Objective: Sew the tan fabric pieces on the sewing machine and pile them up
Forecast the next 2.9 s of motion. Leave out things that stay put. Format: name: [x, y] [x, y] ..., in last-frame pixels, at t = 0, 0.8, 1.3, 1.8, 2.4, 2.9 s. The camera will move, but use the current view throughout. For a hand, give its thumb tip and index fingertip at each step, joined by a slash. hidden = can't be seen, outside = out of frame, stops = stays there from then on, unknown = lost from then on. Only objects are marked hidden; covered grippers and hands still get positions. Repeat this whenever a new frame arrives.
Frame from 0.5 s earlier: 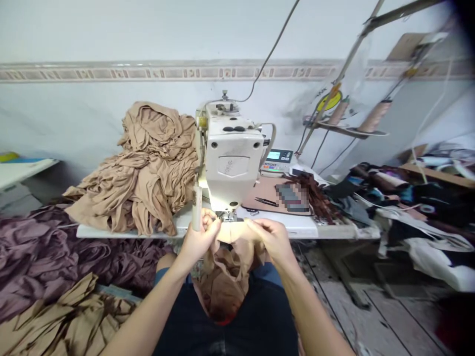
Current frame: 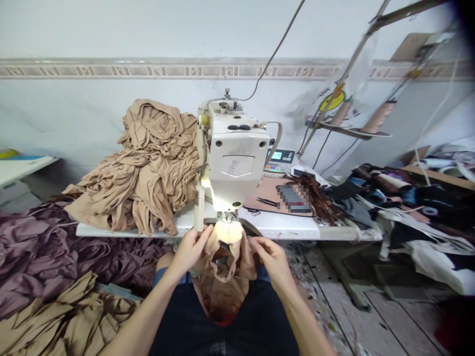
tan fabric piece: [227, 251] [223, 280] [228, 327] [227, 290] [231, 262] [236, 247]
left hand: [212, 228]/[210, 239] [210, 277]/[203, 288] [229, 303]/[220, 317] [218, 271]/[225, 271] [219, 240]/[218, 250] [224, 219]/[216, 218]
right hand: [252, 240]/[250, 244] [219, 273]/[231, 295] [227, 315]/[237, 325] [240, 269]/[242, 283] [249, 238]/[249, 248] [253, 223]/[252, 231]

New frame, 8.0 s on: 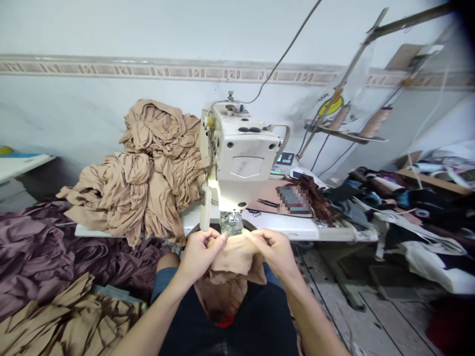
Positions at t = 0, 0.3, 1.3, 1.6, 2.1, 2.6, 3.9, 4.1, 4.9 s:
tan fabric piece: [235, 257] [238, 247] [216, 249] [226, 268] [241, 334] [229, 292] [235, 250] [232, 254] [228, 262]
left hand: [225, 235]/[220, 246] [225, 222]/[218, 224] [199, 246]/[196, 253] [213, 274]/[207, 288] [249, 325]/[238, 327] [221, 274]/[228, 272] [227, 216]/[218, 220] [215, 226]/[215, 228] [179, 221]/[181, 222]
right hand: [246, 232]/[247, 242] [248, 221]/[250, 233] [227, 263]/[223, 260] [230, 259]/[230, 273] [242, 328]/[255, 335] [244, 272]/[245, 286] [254, 223]/[252, 231] [256, 240]/[259, 253] [244, 276]/[253, 292]

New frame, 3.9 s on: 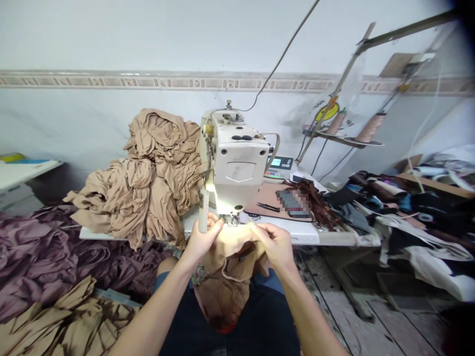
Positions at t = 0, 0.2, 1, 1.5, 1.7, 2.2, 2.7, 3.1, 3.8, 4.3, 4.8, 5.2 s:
tan fabric piece: [234, 252] [230, 257] [227, 265] hidden hidden hidden hidden hidden hidden hidden hidden hidden
tan fabric piece: hidden hidden [178, 223] [221, 284] [224, 284] [224, 304] [228, 293] [227, 279] [237, 251] [230, 254] [217, 251] [221, 292]
left hand: [226, 219]/[217, 223] [215, 229]/[215, 231] [179, 223]/[182, 224] [210, 264]/[206, 257] [216, 271]/[218, 265] [224, 297]/[216, 305] [222, 281]/[229, 281] [218, 252]/[223, 263] [226, 223]/[219, 224] [215, 228]/[211, 234] [204, 242]/[201, 252] [203, 271]/[197, 280]
right hand: [252, 225]/[251, 233] [255, 242]/[257, 256] [243, 278]/[252, 295] [240, 282]/[243, 307] [210, 300]/[213, 286] [227, 294]/[229, 302] [237, 281]/[239, 294] [240, 252]/[238, 260] [246, 225]/[247, 233] [251, 240]/[250, 246] [217, 259]/[214, 254] [227, 284]/[239, 298]

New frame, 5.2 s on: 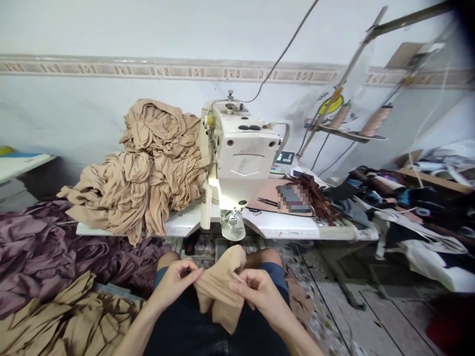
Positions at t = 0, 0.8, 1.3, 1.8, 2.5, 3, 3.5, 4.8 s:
tan fabric piece: [223, 287] [246, 337] [242, 313] [226, 311] [226, 284] [233, 263] [237, 246] hidden
left hand: [203, 267]/[197, 276] [242, 320]/[236, 328] [248, 309]/[239, 308] [235, 299]/[227, 304] [218, 261]/[225, 261] [224, 233]/[220, 239] [229, 216]/[219, 216] [163, 203]/[167, 201]
right hand: [229, 280]/[241, 293] [250, 311]/[244, 309] [240, 293]/[239, 298] [234, 287]/[236, 294] [243, 260]/[241, 267] [247, 232]/[250, 241] [252, 220]/[253, 227] unknown

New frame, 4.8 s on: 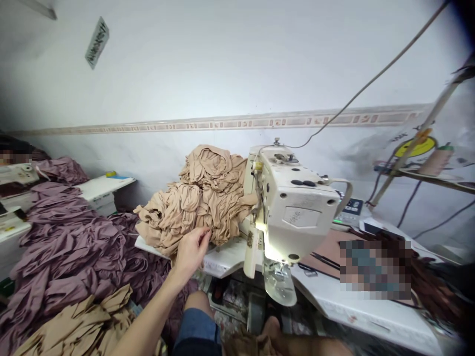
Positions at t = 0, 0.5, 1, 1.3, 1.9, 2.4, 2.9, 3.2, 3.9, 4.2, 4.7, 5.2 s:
tan fabric piece: hidden [186, 209] [204, 246] outside outside outside outside [272, 355] [284, 306] [283, 312] [255, 294] outside
left hand: [208, 234]/[211, 232] [190, 205]/[188, 208] [207, 239]/[201, 242] [243, 313]/[234, 322] outside outside [263, 343]/[267, 331] [258, 314]/[269, 325] [273, 268]/[262, 267] [276, 263]/[265, 266] [233, 278]/[225, 287] outside

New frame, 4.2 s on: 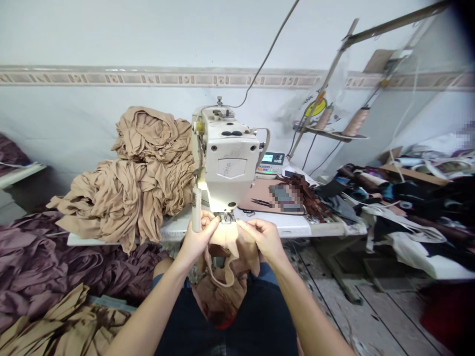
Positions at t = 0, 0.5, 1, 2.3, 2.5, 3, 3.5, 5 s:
tan fabric piece: [229, 251] [208, 247] [221, 288] outside [232, 350] [224, 300] [223, 287] [240, 271]
left hand: [221, 218]/[214, 223] [187, 241]/[183, 251] [210, 290]/[203, 298] outside outside/[237, 348] [221, 283]/[216, 291] [210, 258]/[216, 265] [166, 224]/[169, 226]
right hand: [240, 223]/[243, 233] [227, 265]/[225, 280] [220, 279]/[226, 294] [237, 348]/[231, 336] [237, 348]/[231, 334] [226, 283]/[231, 292] [237, 259]/[235, 268] [262, 259]/[260, 275]

